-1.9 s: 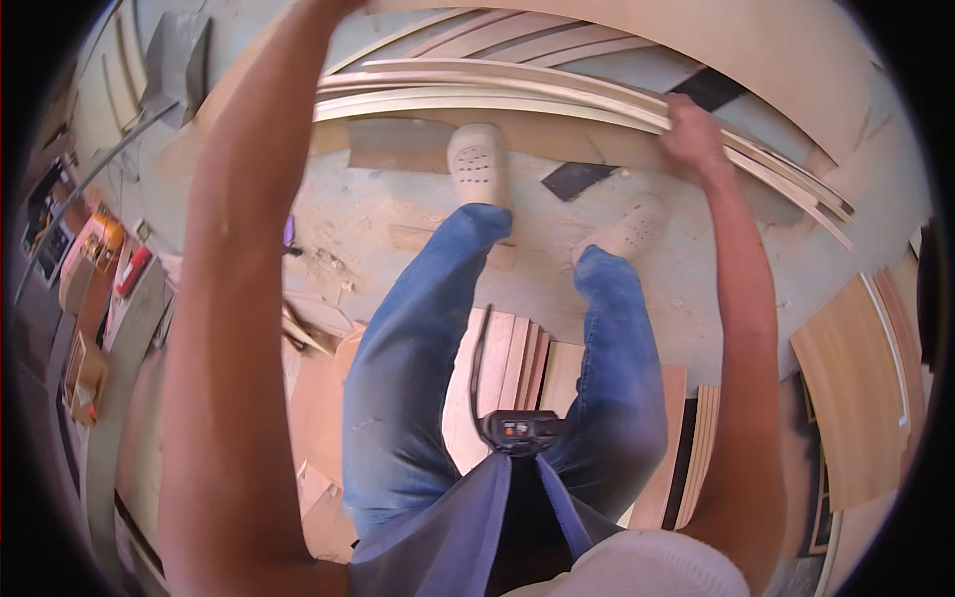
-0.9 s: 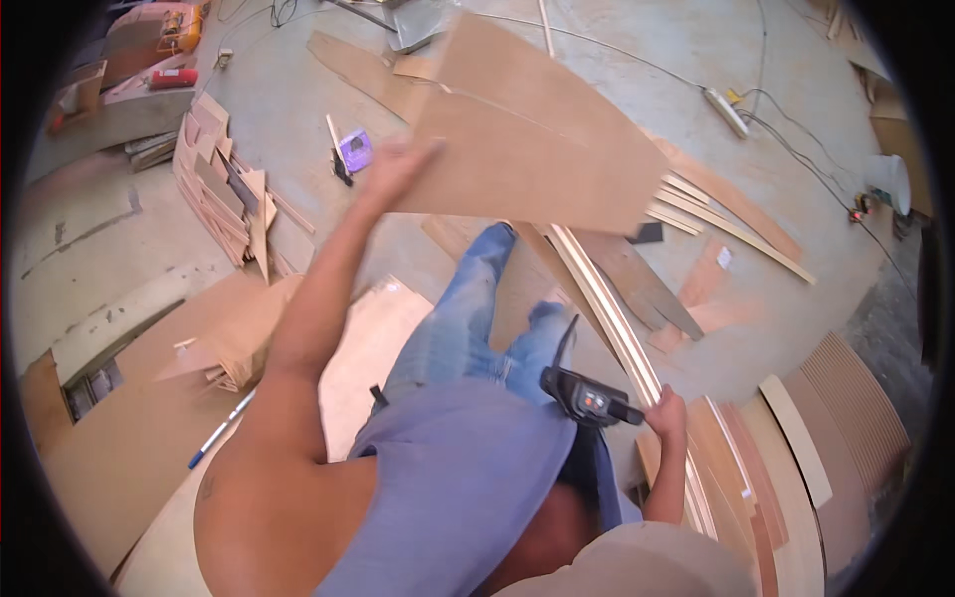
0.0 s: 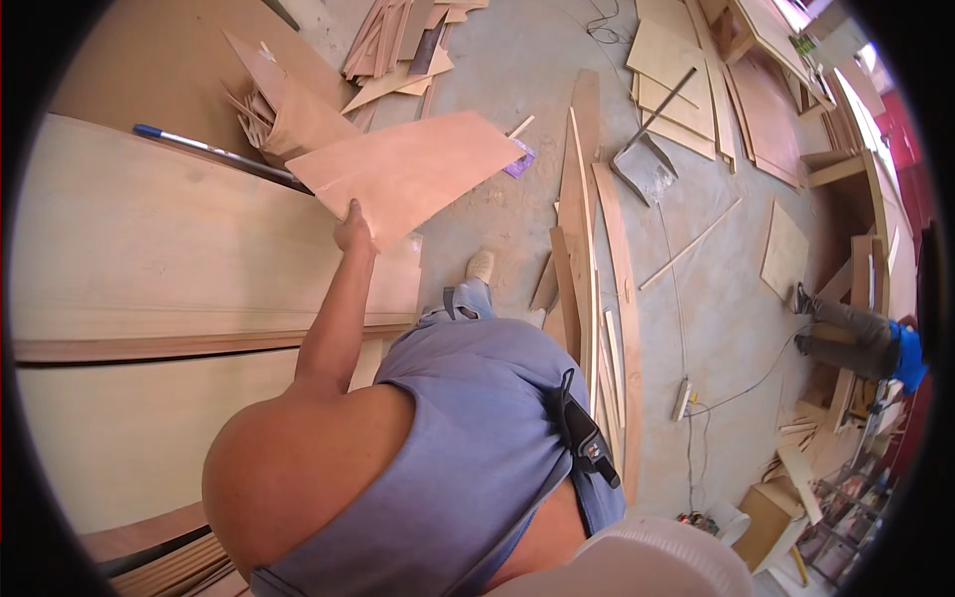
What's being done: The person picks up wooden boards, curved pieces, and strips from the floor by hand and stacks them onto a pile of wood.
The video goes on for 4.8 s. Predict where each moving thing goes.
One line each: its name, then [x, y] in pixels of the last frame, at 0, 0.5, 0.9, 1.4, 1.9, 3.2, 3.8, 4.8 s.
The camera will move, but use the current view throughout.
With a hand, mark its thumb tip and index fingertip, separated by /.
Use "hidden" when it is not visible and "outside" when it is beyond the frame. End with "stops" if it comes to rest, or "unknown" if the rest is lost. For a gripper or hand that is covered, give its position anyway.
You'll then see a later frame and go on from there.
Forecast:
wide cracked plywood sheet: [406, 173] [402, 168] [400, 102] [385, 25] [420, 35] [433, 31] stops
bundle of long mixed wood strips: [582, 284] [604, 226] [596, 161] [604, 72] [602, 20] [553, 29] outside [385, 26]
left hand: [357, 199]/[358, 204] [349, 163]/[350, 170] [364, 84]/[367, 97] outside/[371, 13] [389, 35]/[387, 58] outside outside outside
right hand: [577, 444]/[588, 444] [603, 329]/[614, 335] [623, 221]/[632, 226] [623, 94]/[630, 98] [589, 10]/[598, 14] outside outside outside

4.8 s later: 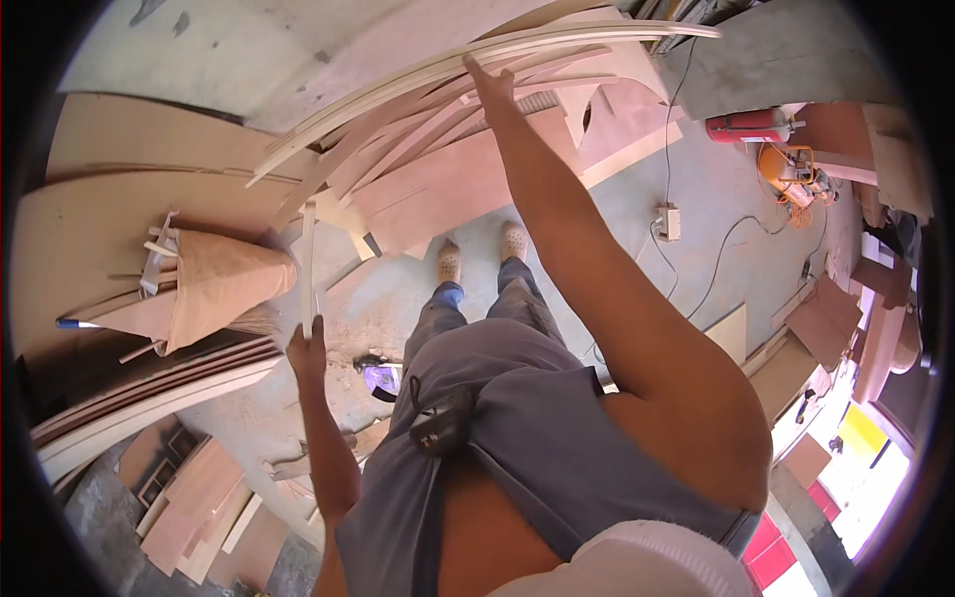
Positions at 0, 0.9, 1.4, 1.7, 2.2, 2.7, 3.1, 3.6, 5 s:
bundle of long mixed wood strips: [455, 67] [430, 86] [430, 86] [430, 86] [430, 86] [430, 86] [430, 86] hidden hidden
short pale wood strip: [309, 269] [367, 128] hidden hidden hidden hidden hidden hidden hidden
left hand: [320, 317]/[317, 328] [454, 87]/[422, 60] [418, 326]/[406, 325] [428, 311]/[425, 307] [417, 313]/[411, 313] [480, 428]/[490, 424] [452, 444]/[458, 437] [421, 459]/[429, 450] [328, 500]/[332, 493]
right hand: [469, 63]/[502, 72] [625, 253]/[630, 255] [624, 267]/[628, 274] [622, 272]/[626, 279] [623, 227]/[624, 222] [492, 155]/[499, 151] [372, 285]/[376, 279] [261, 286]/[265, 274] [237, 471]/[234, 467]

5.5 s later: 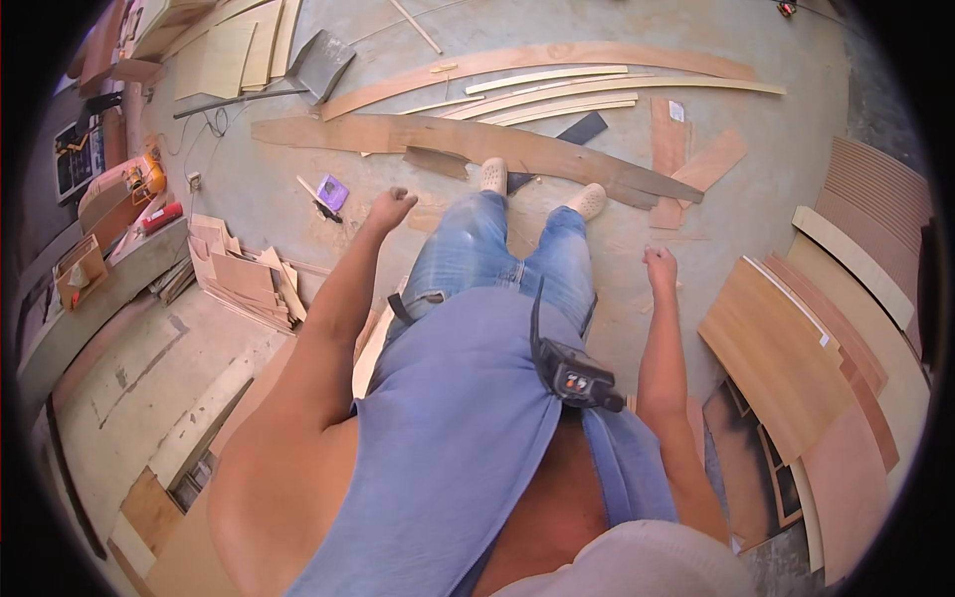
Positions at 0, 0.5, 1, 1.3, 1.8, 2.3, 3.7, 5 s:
bundle of pale wood strips: [545, 97] [545, 97] [566, 95] [570, 104] [566, 115] [585, 131] outside [148, 265]
black laminate strip: [576, 134] [576, 134] [576, 134] [576, 134] [578, 149] [583, 154] [629, 25] [207, 113]
long pale wood strip: [604, 87] [604, 87] [599, 89] [604, 101] [600, 109] [615, 130] outside hidden
left hand: [416, 197]/[404, 191] [534, 108]/[523, 88] [561, 90]/[556, 63] [570, 107]/[560, 82] [579, 116]/[563, 99] [573, 144]/[577, 127] outside [174, 281]/[156, 285]
right hand: [646, 247]/[646, 256] [573, 191]/[574, 195] [583, 148]/[594, 153] [589, 133]/[598, 147] [590, 133]/[594, 136] [599, 135]/[601, 130] outside [89, 188]/[85, 174]

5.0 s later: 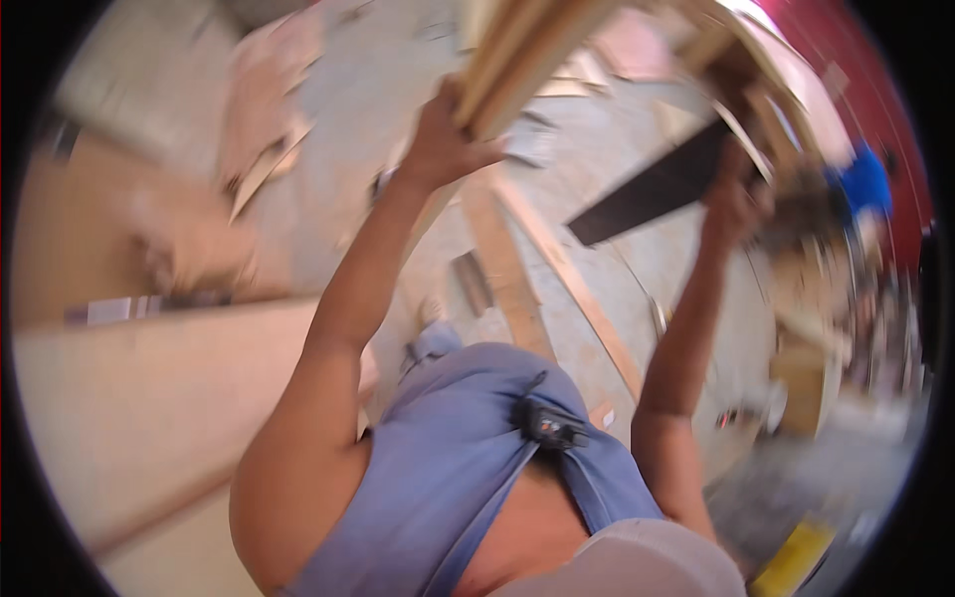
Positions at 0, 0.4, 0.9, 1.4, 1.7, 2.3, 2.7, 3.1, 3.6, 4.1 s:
bundle of pale wood strips: [500, 75] [269, 119] [224, 145] [295, 132] [302, 147] [247, 155] [261, 118] [278, 72] [262, 47] [227, 79]
black laminate strip: [654, 191] [514, 169] [543, 189] [485, 113] [458, 80] [290, 68] [209, 72] stops
long pale wood strip: hidden hidden [224, 107] [294, 88] [296, 100] [237, 120] [251, 86] [271, 42] [257, 20] [219, 13]
left hand: [506, 141]/[474, 87] [266, 123]/[234, 116] [248, 118]/[222, 120] [305, 143]/[275, 147] [305, 154]/[283, 160] [241, 118]/[226, 130] [251, 70]/[236, 81] [260, 32]/[247, 39] [241, 27]/[233, 31] [213, 59]/[193, 67]
right hand: [727, 151]/[730, 136] [565, 131]/[574, 137] [568, 160]/[579, 176] [504, 85]/[514, 93] [481, 46]/[486, 56] [291, 2]/[297, 1] [254, 23]/[238, 18] outside outside outside

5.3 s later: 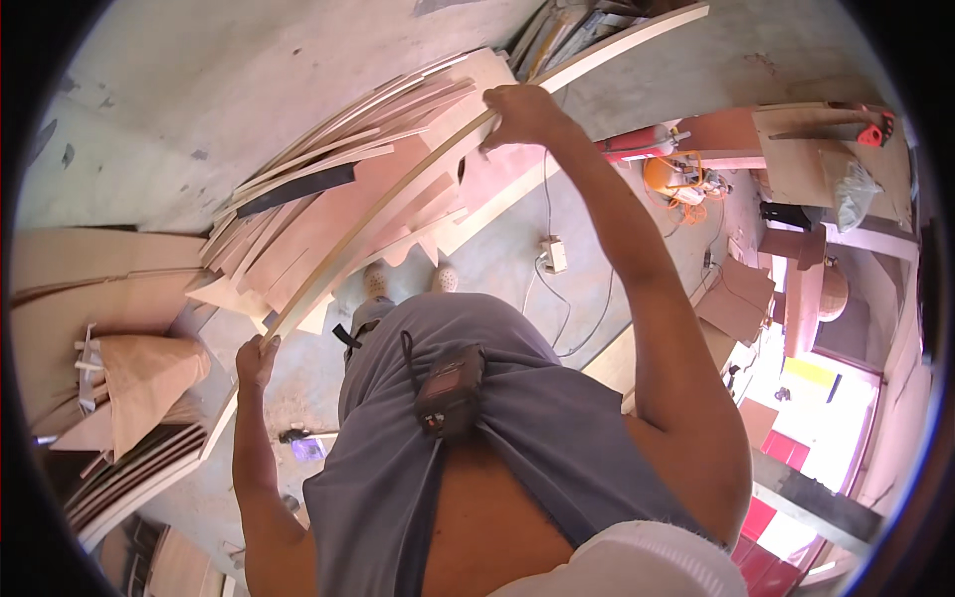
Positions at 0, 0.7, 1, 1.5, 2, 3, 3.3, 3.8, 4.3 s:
long pale wood strip: [403, 191] [379, 210] [543, 140] [497, 116] [377, 234] stops
left hand: [276, 338]/[264, 347] [320, 253]/[298, 266] [294, 197]/[288, 212] [436, 59]/[386, 46] [332, 350]/[317, 348] [373, 355]/[357, 359] [395, 379]/[386, 386] [394, 382]/[388, 388] [404, 437]/[416, 439]
right hand: [493, 143]/[501, 106] [541, 232]/[560, 227] [559, 223]/[568, 236] [494, 108]/[466, 118] [514, 315]/[526, 325] [553, 289]/[555, 297] [549, 283]/[550, 288] [536, 213]/[539, 218] [472, 243]/[482, 237]

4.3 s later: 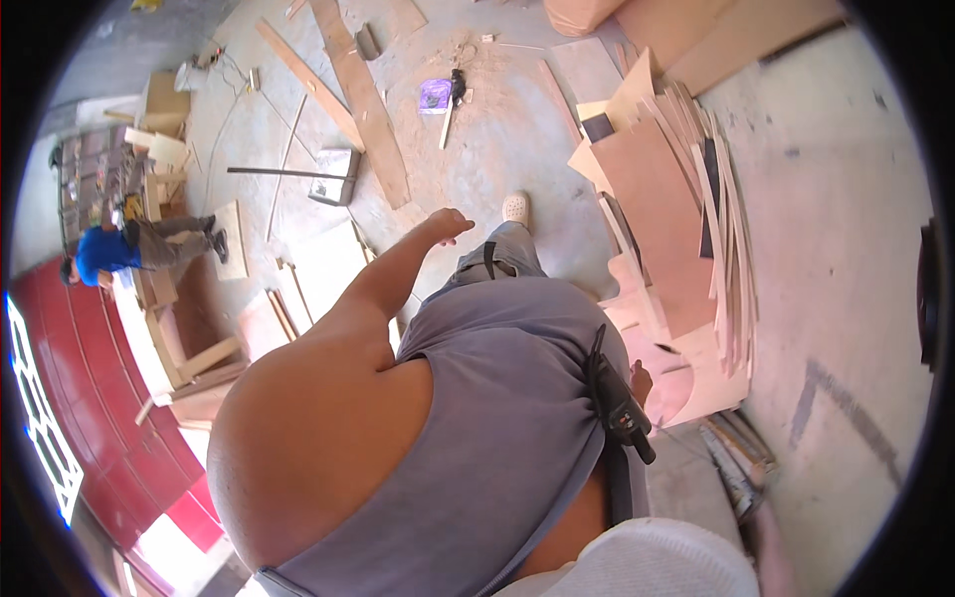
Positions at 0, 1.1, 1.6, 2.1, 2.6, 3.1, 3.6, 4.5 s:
left hand: [470, 222]/[458, 232] [396, 191]/[400, 205] [350, 102]/[356, 115] [279, 46]/[286, 54] [278, 32]/[283, 39] [253, 10]/[258, 17] outside/[262, 1] outside
right hand: [634, 357]/[631, 366] [599, 105]/[607, 110] outside outside outside outside outside [263, 14]/[272, 12]

